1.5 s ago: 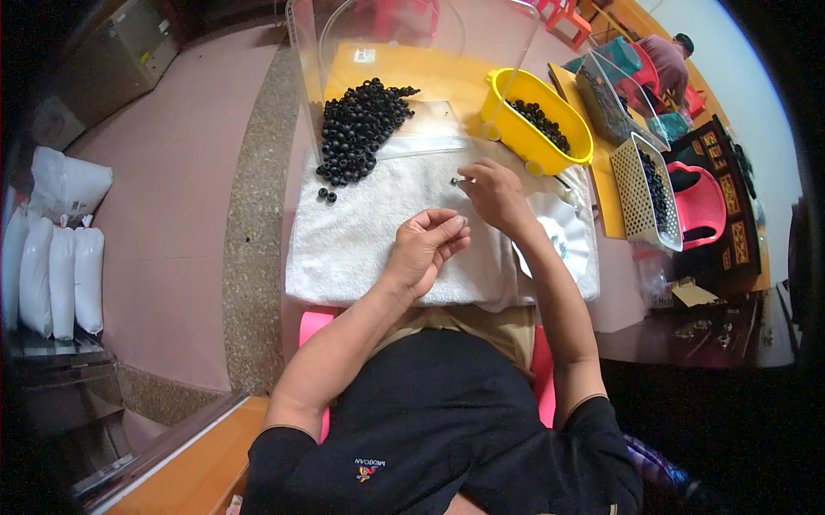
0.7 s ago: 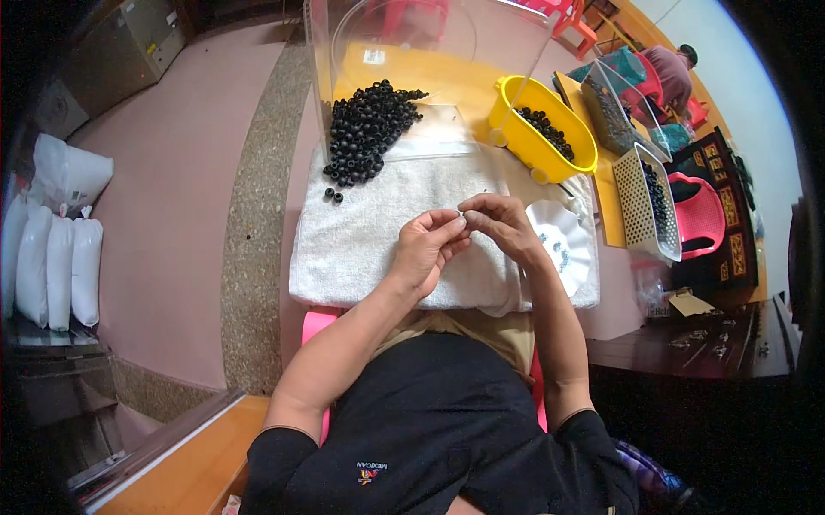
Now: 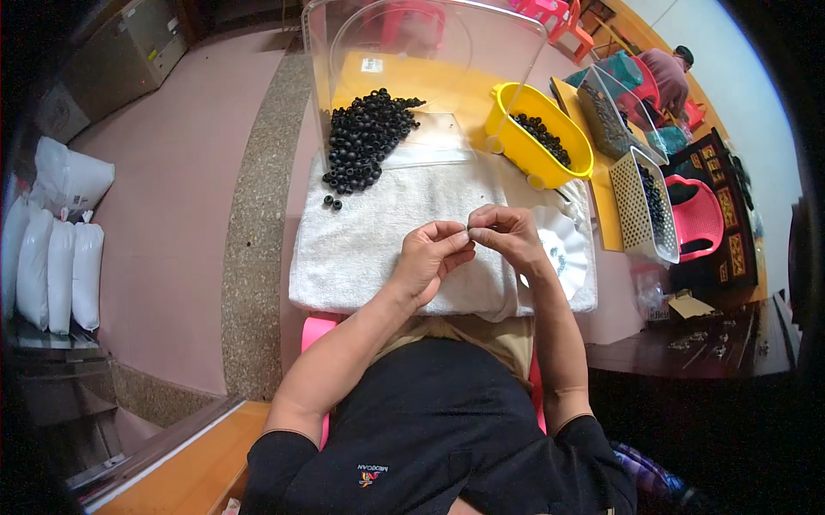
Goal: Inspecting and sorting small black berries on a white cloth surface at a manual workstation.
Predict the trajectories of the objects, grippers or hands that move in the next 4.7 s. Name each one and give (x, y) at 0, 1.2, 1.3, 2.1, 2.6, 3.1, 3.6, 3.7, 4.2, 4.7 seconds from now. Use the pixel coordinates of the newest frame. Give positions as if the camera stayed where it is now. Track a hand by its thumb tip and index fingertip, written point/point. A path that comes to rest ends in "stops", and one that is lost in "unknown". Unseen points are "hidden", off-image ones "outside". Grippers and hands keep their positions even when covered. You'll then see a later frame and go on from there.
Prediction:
small black bead: (468, 232) (474, 239) (475, 239) (476, 241) (469, 238) (469, 238) (474, 245) (473, 246) (545, 185) (537, 133)
left hand: (462, 234)/(463, 229) (472, 244)/(473, 239) (472, 244)/(473, 239) (472, 245)/(469, 240) (467, 241)/(464, 239) (466, 240)/(461, 238) (470, 248)/(464, 245) (470, 248)/(465, 246) (473, 241)/(469, 236) (468, 239)/(467, 235)
right hand: (475, 236)/(475, 230) (480, 249)/(478, 239) (480, 248)/(477, 239) (485, 239)/(478, 233) (477, 243)/(475, 235) (470, 251)/(479, 222) (474, 254)/(481, 222) (474, 256)/(481, 224) (544, 192)/(548, 179) (542, 138)/(545, 129)

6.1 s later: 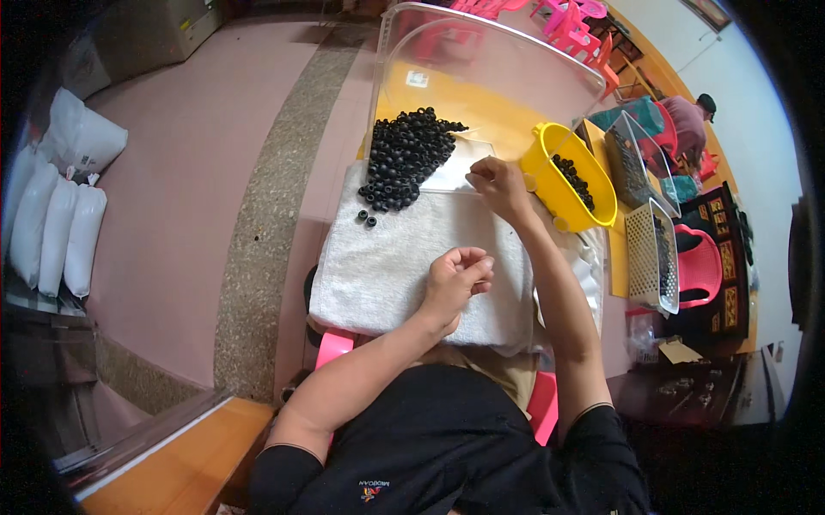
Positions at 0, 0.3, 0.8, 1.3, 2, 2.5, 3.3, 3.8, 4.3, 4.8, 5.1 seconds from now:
small black bead: hidden hidden (448, 152) (465, 185) (496, 265) (495, 267) (485, 255) (500, 276) (501, 282) stops
left hand: (490, 261)/(485, 255) (489, 262)/(485, 257) (490, 261)/(486, 256) (480, 251)/(479, 249) (489, 261)/(489, 261) (489, 264)/(489, 260) (481, 257)/(480, 251) (496, 276)/(495, 267) (496, 283)/(497, 276) stops
right hand: (470, 178)/(473, 173) (465, 181)/(466, 175) (447, 164)/(449, 152) (465, 192)/(467, 184) (499, 274)/(501, 263) (500, 277)/(505, 269) (500, 264)/(498, 247) (499, 285)/(506, 271) (518, 300)/(522, 287) (564, 308)/(561, 300) (563, 306)/(559, 300)

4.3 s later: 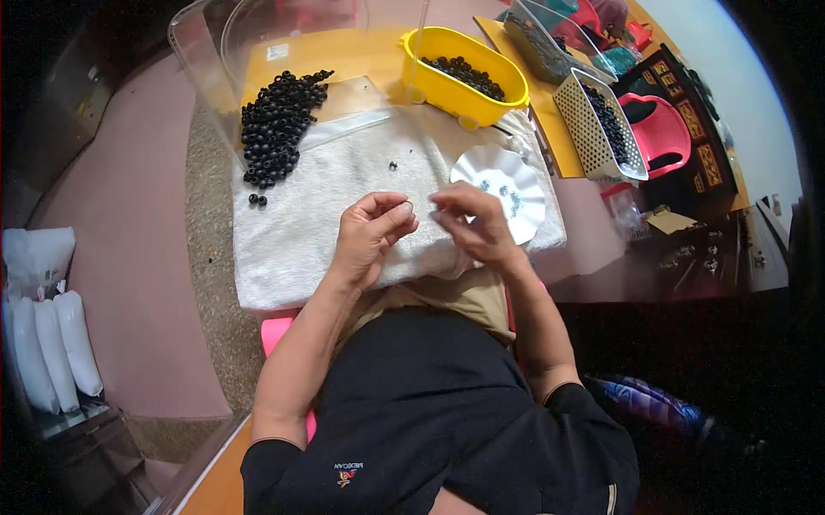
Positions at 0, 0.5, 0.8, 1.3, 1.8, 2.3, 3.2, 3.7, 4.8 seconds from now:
small black bead: (409, 205) (412, 208) (412, 208) (413, 207) (420, 210) (416, 205) (407, 199) (397, 192) (402, 191)
small dark metallic insert: (392, 165) (392, 165) (392, 165) (392, 165) (392, 165) (392, 165) (392, 165) (387, 161) (403, 186)
left hand: (403, 207)/(403, 200) (407, 209)/(405, 202) (407, 209)/(405, 203) (411, 210)/(409, 204) (415, 212)/(416, 208) (409, 209)/(412, 204) (396, 199)/(398, 196) (387, 193)/(386, 188) (395, 196)/(397, 190)
right hand: (439, 216)/(436, 201) (506, 208)/(499, 201) (505, 207)/(498, 201) (503, 190)/(499, 182) (432, 203)/(430, 203) (423, 205)/(416, 207) (414, 197)/(406, 187) (401, 166)/(394, 163) (408, 193)/(401, 186)

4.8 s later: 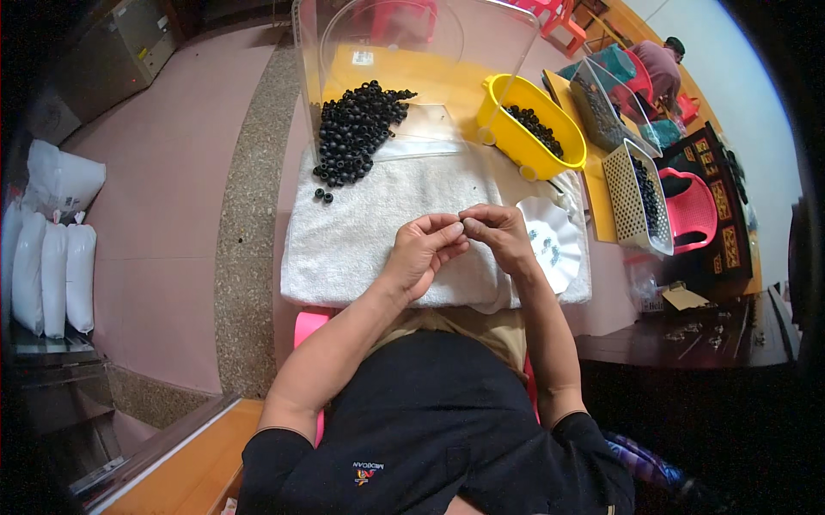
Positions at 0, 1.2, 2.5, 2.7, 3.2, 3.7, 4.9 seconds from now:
small black bead: (462, 223) (465, 225) (468, 230) (470, 231) (471, 235) (472, 237) (480, 248)
left hand: (455, 226)/(458, 221) (460, 230)/(459, 224) (467, 238)/(464, 231) (468, 239)/(465, 231) (469, 244)/(467, 237) (470, 245)/(469, 239) (477, 254)/(470, 250)
right hand: (466, 226)/(460, 218) (471, 229)/(469, 222) (475, 237)/(476, 231) (477, 238)/(477, 232) (477, 241)/(477, 237) (478, 244)/(477, 239) (487, 246)/(480, 247)

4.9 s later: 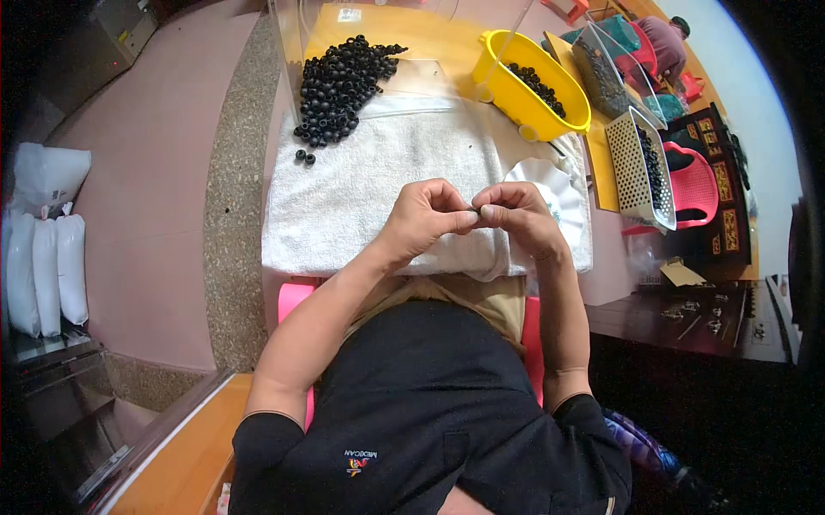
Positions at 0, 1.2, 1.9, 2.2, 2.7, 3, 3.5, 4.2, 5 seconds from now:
small black bead: (477, 211) (465, 202) (468, 212) (463, 198) (568, 92) hidden hidden hidden hidden
small black bead: hidden hidden hidden hidden hidden hidden hidden (378, 97) (428, 162)
left hand: (474, 218)/(465, 213) (461, 206)/(453, 202) (462, 210)/(453, 207) (459, 198)/(450, 197) (457, 192)/(452, 194) (454, 189)/(448, 191) (436, 176)/(429, 173) (436, 174)/(425, 168) (422, 162)/(425, 162)
right hand: (484, 210)/(476, 210) (468, 215)/(473, 190) (465, 219)/(472, 197) (460, 212)/(465, 192) (563, 99)/(572, 89) (480, 106)/(478, 97) (386, 98)/(385, 84) (381, 105)/(378, 91) (431, 171)/(428, 159)

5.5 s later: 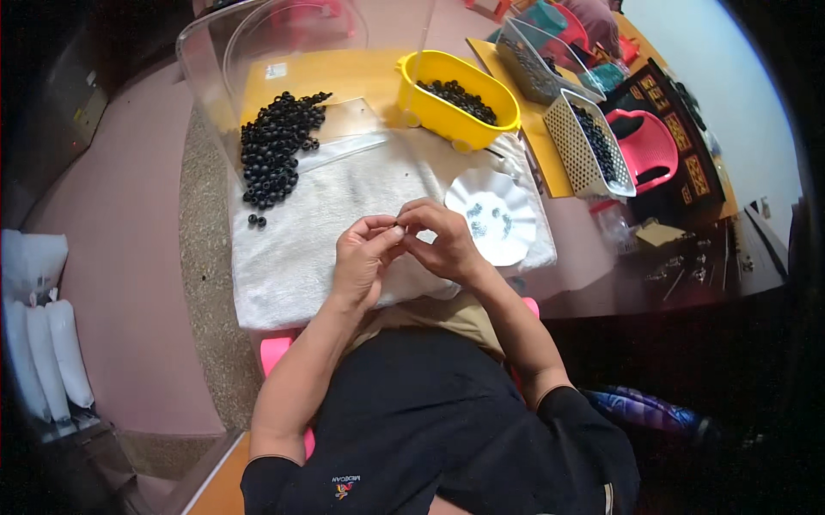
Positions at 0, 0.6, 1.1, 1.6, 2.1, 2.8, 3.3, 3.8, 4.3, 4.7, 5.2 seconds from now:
small black bead: (400, 224) (413, 233) (418, 242) (423, 249) (425, 250) (427, 248) (439, 253) (442, 254) (445, 251) (425, 234) (392, 210)
left hand: (395, 229)/(394, 221) (405, 233)/(408, 228) (409, 243)/(407, 233) (416, 252)/(414, 243) (422, 254)/(420, 245) (422, 250)/(421, 243) (433, 254)/(436, 248) (434, 258)/(437, 250) (436, 254)/(436, 249) (422, 238)/(423, 234) (383, 211)/(384, 200)
right hand: (405, 237)/(404, 221) (414, 245)/(415, 228) (421, 253)/(424, 236) (430, 258)/(428, 241) (495, 233)/(488, 227) (499, 225)/(492, 218) (451, 250)/(448, 243) (448, 251)/(449, 251) (448, 251)/(450, 250) (433, 249)/(431, 230) (361, 167)/(359, 157)

